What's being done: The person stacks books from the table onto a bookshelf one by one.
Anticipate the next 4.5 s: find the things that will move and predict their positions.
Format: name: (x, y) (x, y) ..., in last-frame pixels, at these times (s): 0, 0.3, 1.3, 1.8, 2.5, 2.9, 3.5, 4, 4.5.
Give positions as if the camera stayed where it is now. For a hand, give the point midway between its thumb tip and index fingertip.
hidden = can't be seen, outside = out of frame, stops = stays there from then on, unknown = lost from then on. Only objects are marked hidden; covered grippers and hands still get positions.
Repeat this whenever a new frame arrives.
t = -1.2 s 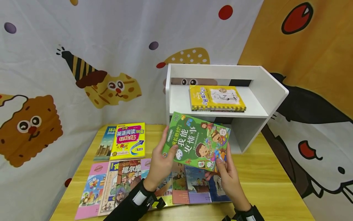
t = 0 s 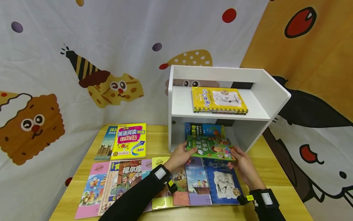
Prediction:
green illustrated children's book: (210, 148) (209, 149) (206, 138) (204, 138) (203, 138) (204, 138) (208, 137) stops
left hand: (193, 145) (193, 149) (191, 153) (189, 152) (189, 152) (187, 152) (185, 164) (183, 168) (185, 168)
right hand: (235, 148) (233, 150) (225, 148) (225, 149) (225, 148) (228, 148) (216, 161) (231, 166) (228, 169)

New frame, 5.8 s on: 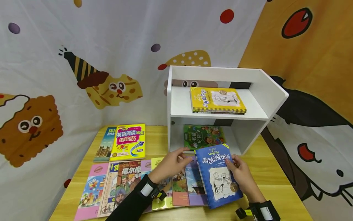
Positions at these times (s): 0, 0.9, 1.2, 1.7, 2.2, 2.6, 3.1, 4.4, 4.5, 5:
blue Diary of a Wimpy Kid book: (219, 175) (204, 166) (201, 154) (200, 136) (206, 136) (218, 117) (222, 110) (219, 99) stops
left hand: (193, 155) (200, 149) (193, 138) (177, 126) (181, 128) (193, 111) (199, 102) (199, 107) stops
right hand: (228, 160) (218, 152) (231, 149) (231, 149) (237, 144) (252, 122) (252, 110) (244, 108) stops

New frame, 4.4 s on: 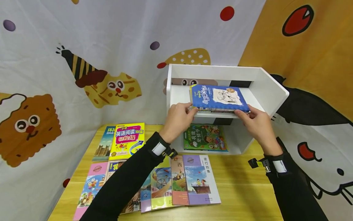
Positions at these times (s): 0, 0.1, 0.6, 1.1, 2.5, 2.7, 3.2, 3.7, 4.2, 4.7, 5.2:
yellow and magenta English workbook: (128, 141) (128, 141) (128, 141) (128, 141) (128, 141) (128, 141) (130, 141) (131, 138) (126, 117) (151, 134) (174, 146)
left hand: (198, 106) (198, 106) (199, 108) (198, 111) (152, 146) (135, 133) (122, 144) (125, 134) (121, 118) (144, 131) (167, 143)
right hand: (244, 107) (244, 107) (243, 106) (255, 106) (208, 175) (207, 175) (207, 175) (207, 175) (206, 174) (197, 163) (189, 159)

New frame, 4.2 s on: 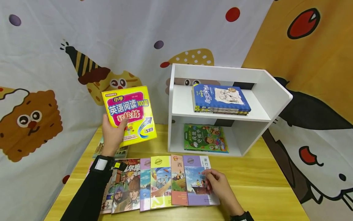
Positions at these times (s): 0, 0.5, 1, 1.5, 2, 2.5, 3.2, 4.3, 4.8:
yellow and magenta English workbook: (130, 115) (155, 132) (177, 145) (182, 149) (184, 156) (187, 146) (192, 145) (209, 146) (209, 148)
left hand: (123, 116) (146, 130) (169, 142) (160, 130) (172, 139) (165, 133) (169, 139) (194, 143) (197, 154)
right hand: (206, 175) (198, 163) (190, 159) (201, 158) (207, 158) (220, 143) (223, 150) (233, 146) (230, 151)

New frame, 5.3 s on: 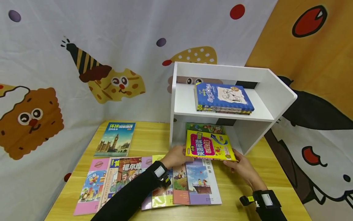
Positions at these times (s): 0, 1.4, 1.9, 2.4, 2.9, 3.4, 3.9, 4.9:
yellow and magenta English workbook: (210, 145) (207, 137) (206, 137) (207, 136) (210, 137) stops
left hand: (195, 159) (190, 150) (190, 149) (190, 150) (188, 151) (176, 157) (179, 162) (181, 161)
right hand: (228, 154) (225, 148) (225, 147) (227, 147) (222, 157) (204, 168) (194, 171) (193, 171)

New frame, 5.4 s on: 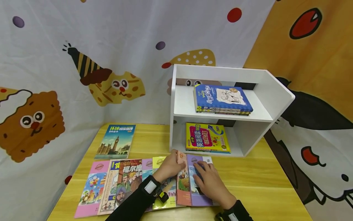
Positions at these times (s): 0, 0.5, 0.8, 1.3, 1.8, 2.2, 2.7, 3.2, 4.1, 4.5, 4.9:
salmon pink Journey to the West book: (184, 178) (180, 171) (184, 163) (190, 158) (195, 162) (196, 165) (195, 155) (195, 144) (217, 123) (225, 111) (227, 110)
left hand: (184, 160) (178, 148) (176, 141) (176, 141) (179, 141) (183, 144) (179, 139) (176, 134) (193, 117) (200, 107) (204, 110)
right hand: (195, 172) (195, 171) (202, 163) (205, 161) (214, 160) (213, 160) (221, 150) (223, 151) (248, 128) (255, 113) (258, 117)

